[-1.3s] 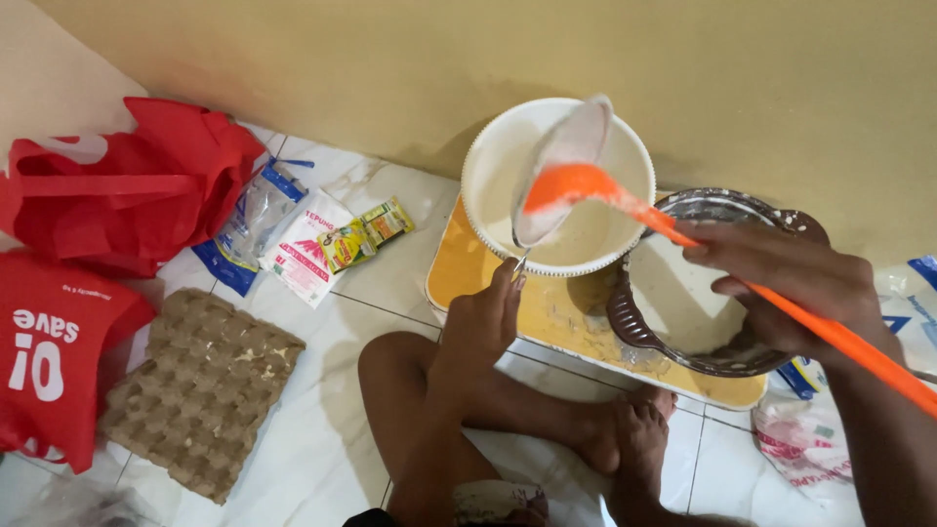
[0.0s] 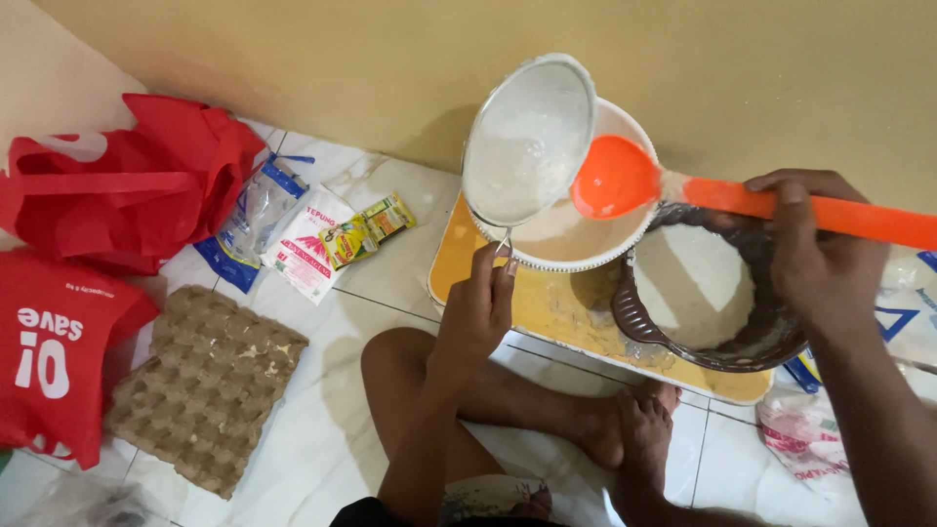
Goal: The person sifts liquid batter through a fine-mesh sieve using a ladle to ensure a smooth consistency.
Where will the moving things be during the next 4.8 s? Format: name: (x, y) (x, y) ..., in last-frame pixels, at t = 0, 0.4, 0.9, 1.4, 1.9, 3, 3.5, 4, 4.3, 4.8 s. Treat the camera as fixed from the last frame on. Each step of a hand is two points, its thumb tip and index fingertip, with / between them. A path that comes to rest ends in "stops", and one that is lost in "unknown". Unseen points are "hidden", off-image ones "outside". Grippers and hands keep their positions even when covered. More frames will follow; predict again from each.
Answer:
metal fine-mesh sieve: (527, 146) (525, 149) (564, 175) (536, 167) (533, 167) (565, 202) (566, 203) (562, 204) (563, 201) (558, 194)
orange plastic ladle: (725, 196) (725, 200) (689, 242) (802, 263) (785, 273) (710, 134) (673, 219) (648, 238) (682, 214) (748, 199)
left hand: (510, 272)/(506, 250) (517, 269)/(507, 244) (553, 290)/(555, 274) (533, 278)/(539, 263) (533, 279)/(537, 264) (560, 305)/(566, 287) (556, 308)/(563, 288) (554, 306)/(560, 289) (552, 309)/(558, 290) (548, 303)/(550, 285)
right hand: (792, 193)/(766, 194) (793, 194)/(770, 189) (716, 311)/(691, 261) (827, 272)/(823, 275) (805, 268)/(780, 268) (770, 166)/(756, 149) (703, 254)/(670, 229) (670, 293)/(629, 247) (711, 274)/(673, 220) (791, 283)/(804, 255)

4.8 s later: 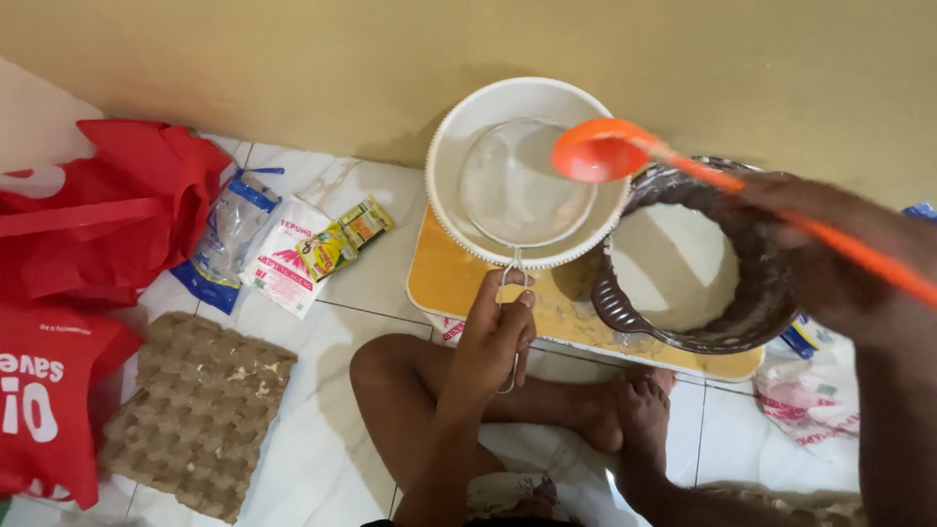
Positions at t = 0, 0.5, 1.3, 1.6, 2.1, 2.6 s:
orange plastic ladle: (717, 179) (793, 237) (807, 253) (826, 231) (763, 246) (769, 237)
right hand: (767, 261)/(777, 232) (823, 237)/(828, 231) (836, 233)/(811, 245) (856, 223)/(841, 227) (784, 237)/(769, 237) (797, 247)/(787, 241)

